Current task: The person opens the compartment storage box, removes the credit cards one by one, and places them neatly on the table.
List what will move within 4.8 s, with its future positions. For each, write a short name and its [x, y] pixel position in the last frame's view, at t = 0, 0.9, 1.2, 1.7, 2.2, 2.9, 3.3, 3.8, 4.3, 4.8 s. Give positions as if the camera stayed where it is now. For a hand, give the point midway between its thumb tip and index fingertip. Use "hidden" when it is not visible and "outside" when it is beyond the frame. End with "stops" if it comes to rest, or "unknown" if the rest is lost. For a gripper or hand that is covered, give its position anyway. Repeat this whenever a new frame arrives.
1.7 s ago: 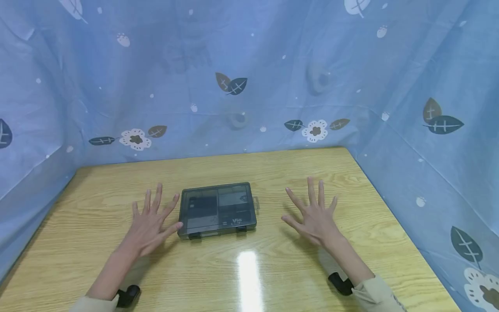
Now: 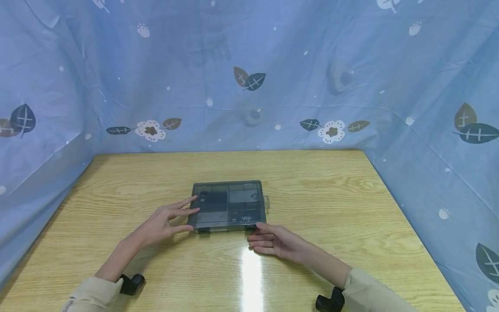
right hand: [256, 230] [247, 231] [247, 231] [244, 231] [239, 237] [211, 239] [202, 234] [197, 234] [192, 234] [195, 240]

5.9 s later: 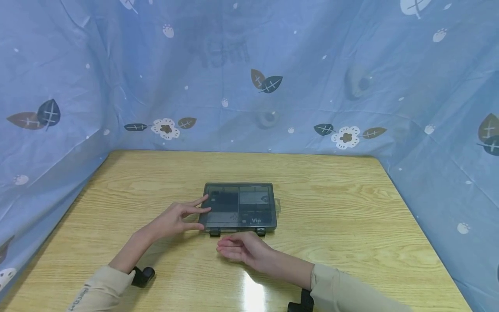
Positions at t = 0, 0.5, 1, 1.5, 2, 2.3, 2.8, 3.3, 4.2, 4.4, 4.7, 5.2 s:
left hand: [208, 220] [208, 220] [208, 220] [208, 221] [208, 221] [208, 221] [208, 221] [207, 222] [203, 215] [204, 223] [202, 229] [203, 230]
right hand: [226, 239] [257, 235] [285, 213] [272, 229] [272, 225] [271, 225] [266, 225] [266, 224] [269, 214] [270, 211] [271, 206] [272, 180]

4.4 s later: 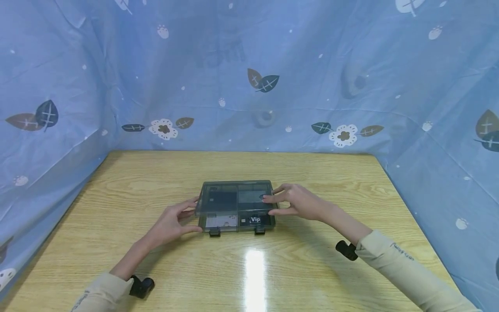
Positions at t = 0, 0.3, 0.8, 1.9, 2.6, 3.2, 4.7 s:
translucent gray compartment box: [237, 206] [237, 206] [237, 204] [237, 197] stops
right hand: [268, 209] [268, 205] [269, 179] [264, 153] [264, 159] [265, 165] [270, 167]

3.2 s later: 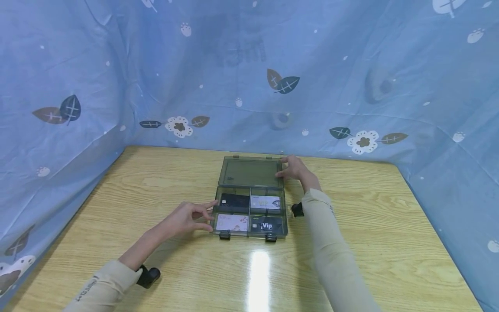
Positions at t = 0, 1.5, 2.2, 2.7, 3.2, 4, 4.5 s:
right hand: [279, 168] [284, 170] [288, 176] [286, 196] [288, 215] [295, 231] [288, 226]

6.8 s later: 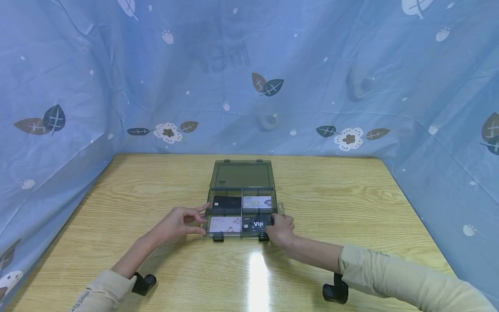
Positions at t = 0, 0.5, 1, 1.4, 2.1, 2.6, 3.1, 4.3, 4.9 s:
black VIP card: [258, 224] [257, 222] [257, 220] [257, 220] [269, 215] [285, 211] [300, 206] [305, 185] [306, 178]
right hand: [272, 224] [271, 219] [265, 218] [264, 220] [280, 213] [297, 209] [311, 206] [316, 183] [316, 176]

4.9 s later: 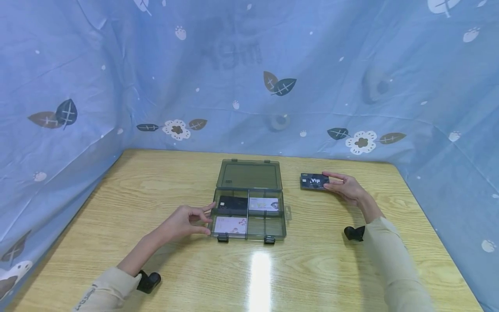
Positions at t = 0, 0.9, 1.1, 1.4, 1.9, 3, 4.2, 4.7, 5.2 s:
black VIP card: [315, 181] [309, 179] stops
right hand: [326, 179] [319, 178] [317, 178] [315, 178] [316, 179] [319, 176] [315, 192] [307, 203] [297, 213]

